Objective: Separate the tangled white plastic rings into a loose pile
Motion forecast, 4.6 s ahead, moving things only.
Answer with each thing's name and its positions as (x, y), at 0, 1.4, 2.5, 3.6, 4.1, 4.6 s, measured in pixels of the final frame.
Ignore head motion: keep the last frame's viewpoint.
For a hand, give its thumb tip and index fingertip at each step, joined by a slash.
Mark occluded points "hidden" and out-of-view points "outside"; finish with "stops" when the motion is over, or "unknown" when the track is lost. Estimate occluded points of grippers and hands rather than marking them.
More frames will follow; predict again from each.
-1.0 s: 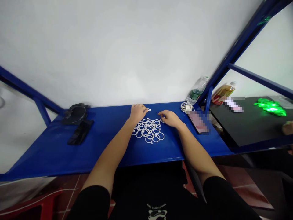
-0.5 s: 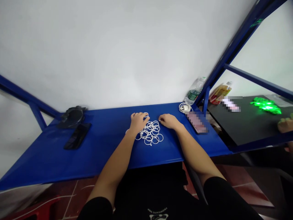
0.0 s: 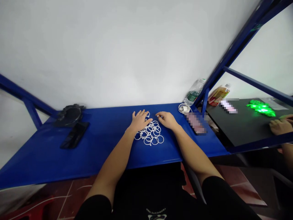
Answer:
white plastic ring: hidden hidden (150, 120) (140, 113) stops
left hand: (152, 118)/(149, 112) (144, 120)/(145, 120) (151, 120)/(152, 120) (148, 120)/(149, 117) (151, 121)/(151, 118) (149, 120)/(149, 122)
right hand: (159, 116)/(155, 115) (158, 118)/(152, 113) (154, 119)/(151, 120) (155, 121)/(154, 121) (153, 118)/(151, 114) (152, 119)/(151, 120)

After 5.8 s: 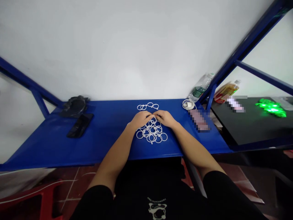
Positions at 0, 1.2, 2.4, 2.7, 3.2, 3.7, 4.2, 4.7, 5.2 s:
white plastic ring: (153, 117) hidden (137, 110) stops
white plastic ring: hidden (156, 120) (154, 117) (154, 116) (154, 114) (153, 114) (153, 115) (153, 112) (150, 111)
left hand: (153, 115)/(153, 118) (146, 111)/(146, 107) (151, 115)/(154, 114) (152, 115)/(154, 114) (151, 115)/(156, 114) (153, 116)/(155, 113) (150, 115)/(154, 114) (148, 112)/(152, 109) (152, 122)/(153, 124)

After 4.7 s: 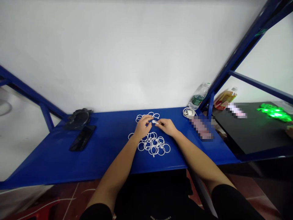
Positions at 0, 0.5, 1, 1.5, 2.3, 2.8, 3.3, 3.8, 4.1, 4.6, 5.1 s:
white plastic ring: hidden hidden (151, 131) (154, 126) (151, 121) (153, 126) (159, 115) (157, 117) stops
white plastic ring: hidden hidden hidden hidden hidden hidden hidden (154, 132) (151, 122) (156, 123) (157, 125)
left hand: (149, 122)/(153, 118) (154, 132)/(155, 133) (150, 129)/(151, 130) (154, 124)/(155, 121) (151, 120)/(152, 119) (150, 124)/(153, 125) (150, 122)/(153, 118) (153, 129)/(154, 131) (148, 123)/(150, 121) (154, 122)/(154, 124) (139, 115)/(142, 115)
right hand: (155, 124)/(157, 125) (158, 123)/(155, 120) (155, 129)/(153, 127) (156, 125)/(156, 126) (166, 114)/(167, 115) (154, 126)/(153, 124) (157, 120)/(157, 119) (156, 124)/(155, 121) (156, 127)/(152, 123) (156, 123)/(158, 122) (159, 123)/(157, 125)

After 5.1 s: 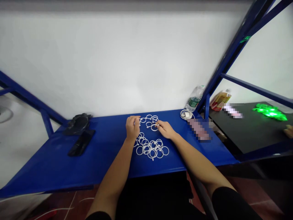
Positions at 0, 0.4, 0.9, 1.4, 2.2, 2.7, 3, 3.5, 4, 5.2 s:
white plastic ring: (155, 128) (153, 127) (153, 128) (154, 129) (144, 121) (144, 122) (144, 122) hidden hidden hidden
white plastic ring: hidden hidden hidden hidden (155, 136) (156, 138) (156, 128) (154, 128) (153, 129) (151, 130)
left hand: (137, 118)/(140, 118) (149, 122)/(151, 123) (154, 127)/(152, 132) (154, 127)/(153, 133) (145, 124)/(146, 122) (152, 133)/(154, 133) (152, 130)/(154, 133) (151, 126)/(154, 126) (151, 127)/(153, 126) (148, 128)/(154, 128)
right hand: (157, 126)/(155, 128) (156, 127)/(154, 128) (157, 128)/(154, 129) (158, 127)/(156, 129) (153, 136)/(149, 134) (158, 136)/(157, 138) (157, 126)/(157, 127) (155, 127)/(155, 127) (154, 127)/(154, 128) (152, 130)/(155, 133)

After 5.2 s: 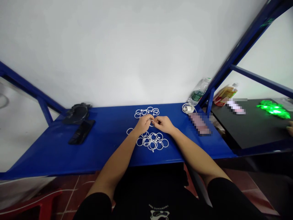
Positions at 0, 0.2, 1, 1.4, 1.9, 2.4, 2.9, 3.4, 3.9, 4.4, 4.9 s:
white plastic ring: (152, 122) (152, 119) (156, 116) hidden hidden hidden hidden hidden hidden hidden hidden
white plastic ring: hidden hidden (140, 128) (142, 120) (150, 117) (151, 121) (152, 119) (159, 116) hidden hidden hidden
white plastic ring: hidden hidden hidden hidden hidden hidden hidden (140, 128) (148, 122) (152, 119) (155, 123)
left hand: (149, 120)/(155, 121) (150, 121)/(155, 114) (140, 126)/(141, 127) (145, 120)/(147, 117) (147, 116)/(151, 115) (150, 119)/(154, 117) (148, 118)/(153, 114) (140, 126)/(142, 126) (148, 119)/(150, 121) (152, 117)/(149, 121) (155, 120)/(153, 125)
right hand: (153, 122)/(156, 125) (154, 121)/(156, 124) (156, 118)/(156, 117) (156, 120)/(156, 120) (152, 122)/(151, 122) (153, 122)/(151, 122) (154, 121)/(150, 120) (157, 118)/(155, 110) (151, 123)/(148, 121) (154, 119)/(153, 115) (158, 120)/(156, 122)

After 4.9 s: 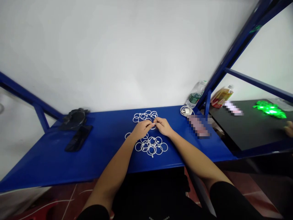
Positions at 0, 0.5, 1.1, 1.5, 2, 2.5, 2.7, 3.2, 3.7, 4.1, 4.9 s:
white plastic ring: (153, 126) (155, 119) hidden hidden hidden hidden hidden hidden hidden hidden hidden
white plastic ring: hidden (141, 130) (144, 125) (148, 126) (150, 125) (155, 122) (155, 123) (154, 119) hidden hidden hidden
white plastic ring: (128, 136) (128, 136) (128, 136) (128, 136) (128, 136) (128, 136) (128, 136) (138, 123) (150, 124) (151, 126) (146, 122)
left hand: (154, 124)/(151, 129) (143, 126)/(143, 125) (141, 123)/(145, 123) (145, 124)/(148, 123) (146, 125)/(149, 121) (136, 126)/(134, 124) (131, 133)/(128, 129) (139, 120)/(140, 118) (150, 122)/(151, 125) (151, 124)/(153, 125) (146, 119)/(150, 119)
right hand: (156, 123)/(154, 125) (157, 121)/(152, 117) (151, 128)/(147, 123) (154, 129)/(148, 129) (150, 130)/(149, 129) (152, 123)/(155, 125) (153, 121)/(156, 125) (154, 120)/(153, 119) (152, 123)/(150, 122) (155, 123)/(152, 123) (155, 119)/(152, 114)

